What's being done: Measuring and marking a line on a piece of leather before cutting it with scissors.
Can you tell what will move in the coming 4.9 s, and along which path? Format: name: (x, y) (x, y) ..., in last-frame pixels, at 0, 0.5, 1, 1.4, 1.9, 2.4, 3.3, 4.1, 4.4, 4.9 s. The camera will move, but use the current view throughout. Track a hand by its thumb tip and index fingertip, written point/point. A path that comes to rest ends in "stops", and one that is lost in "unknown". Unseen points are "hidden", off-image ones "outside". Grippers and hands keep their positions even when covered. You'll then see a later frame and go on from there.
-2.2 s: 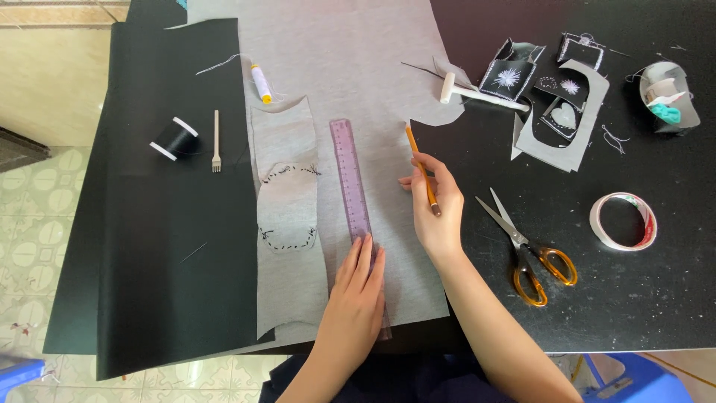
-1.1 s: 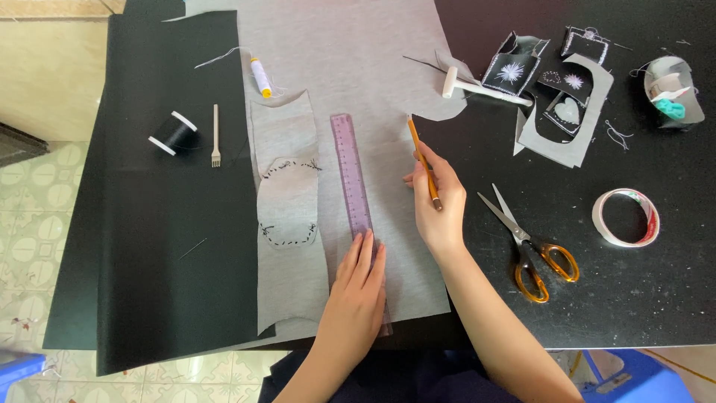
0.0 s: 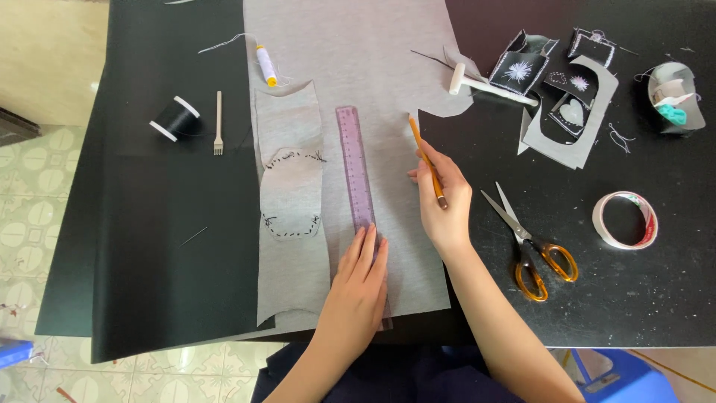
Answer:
orange pencil: (427, 161) (431, 170) (439, 180) (444, 184) (441, 160) (441, 166) (450, 175) (454, 189) (452, 196) (446, 203)
right hand: (424, 165)/(421, 142) (429, 174)/(423, 152) (436, 183)/(430, 161) (441, 186)/(433, 166) (440, 161)/(431, 142) (439, 166)/(431, 149) (451, 175)/(437, 159) (456, 190)/(443, 172) (455, 198)/(441, 180) (446, 206)/(434, 188)

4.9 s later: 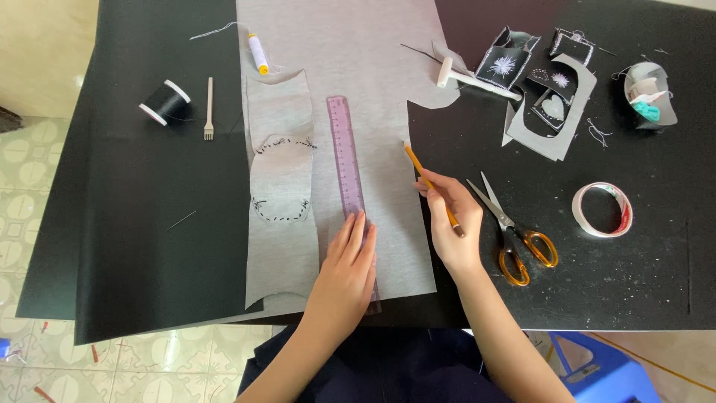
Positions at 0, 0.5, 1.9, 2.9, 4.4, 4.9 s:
orange pencil: (433, 188) (429, 194) (454, 219) (439, 242) (465, 272) (464, 285)
right hand: (433, 190)/(422, 173) (430, 196)/(419, 181) (456, 222)/(442, 204) (438, 247)/(428, 227) (467, 274)/(454, 259) (465, 289)/(453, 270)

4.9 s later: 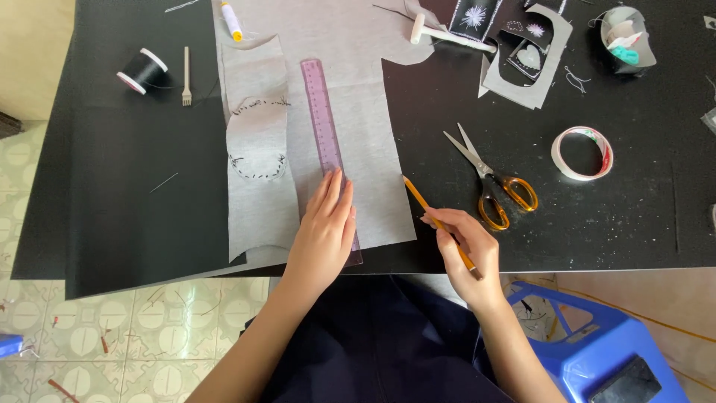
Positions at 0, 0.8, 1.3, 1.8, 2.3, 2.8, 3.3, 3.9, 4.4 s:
orange pencil: (441, 226) (429, 241) (438, 250) (453, 257) (459, 265) (448, 281) (444, 289) (462, 293) (533, 267)
right hand: (441, 230)/(430, 213) (427, 244)/(416, 229) (438, 254)/(425, 237) (453, 259)/(441, 245) (460, 267)/(448, 253) (448, 282)/(434, 267) (444, 292)/(429, 277) (465, 296)/(448, 284) (541, 284)/(537, 262)

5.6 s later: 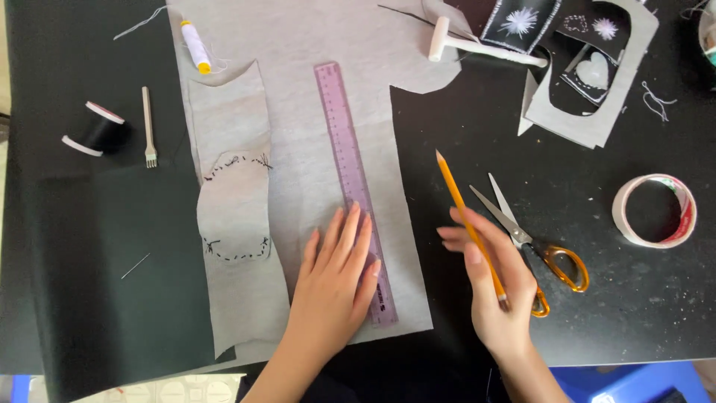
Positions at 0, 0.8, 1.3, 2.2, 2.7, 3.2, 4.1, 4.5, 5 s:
orange pencil: (471, 228) (416, 146) (427, 143) (425, 143) (424, 144) (423, 145) (422, 145) stops
translucent pink ruler: (355, 193) (335, 181) (324, 184) (316, 183) stops
left hand: (377, 264)/(369, 220) (341, 264)/(349, 219) (326, 277)/(354, 228) (341, 301)/(345, 261) stops
right hand: (474, 249)/(463, 214) (421, 154)/(408, 130) (431, 149)/(418, 127) (428, 150)/(416, 126) (426, 152)/(415, 127) (426, 151)/(414, 126) (424, 152)/(413, 127) (425, 152)/(413, 127) (419, 155)/(409, 127)

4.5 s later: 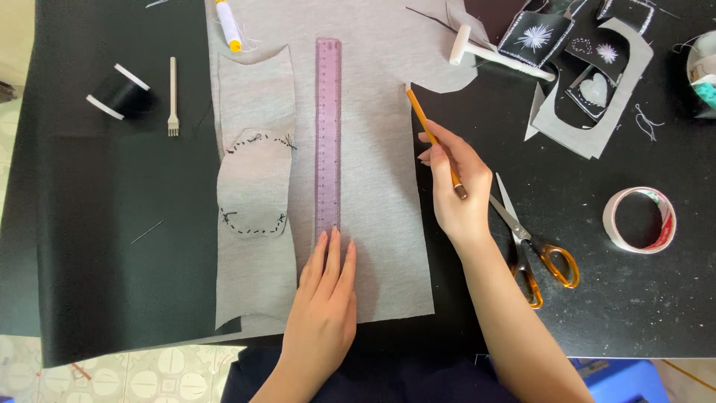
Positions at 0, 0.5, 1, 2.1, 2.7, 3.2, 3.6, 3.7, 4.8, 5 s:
orange pencil: (435, 142) (431, 142) (429, 143) (428, 149) (431, 162) (435, 168) stops
right hand: (438, 148)/(428, 125) (433, 151)/(425, 124) (432, 151)/(424, 123) (428, 159)/(419, 133) (434, 170)/(422, 146) (441, 178)/(426, 154) stops

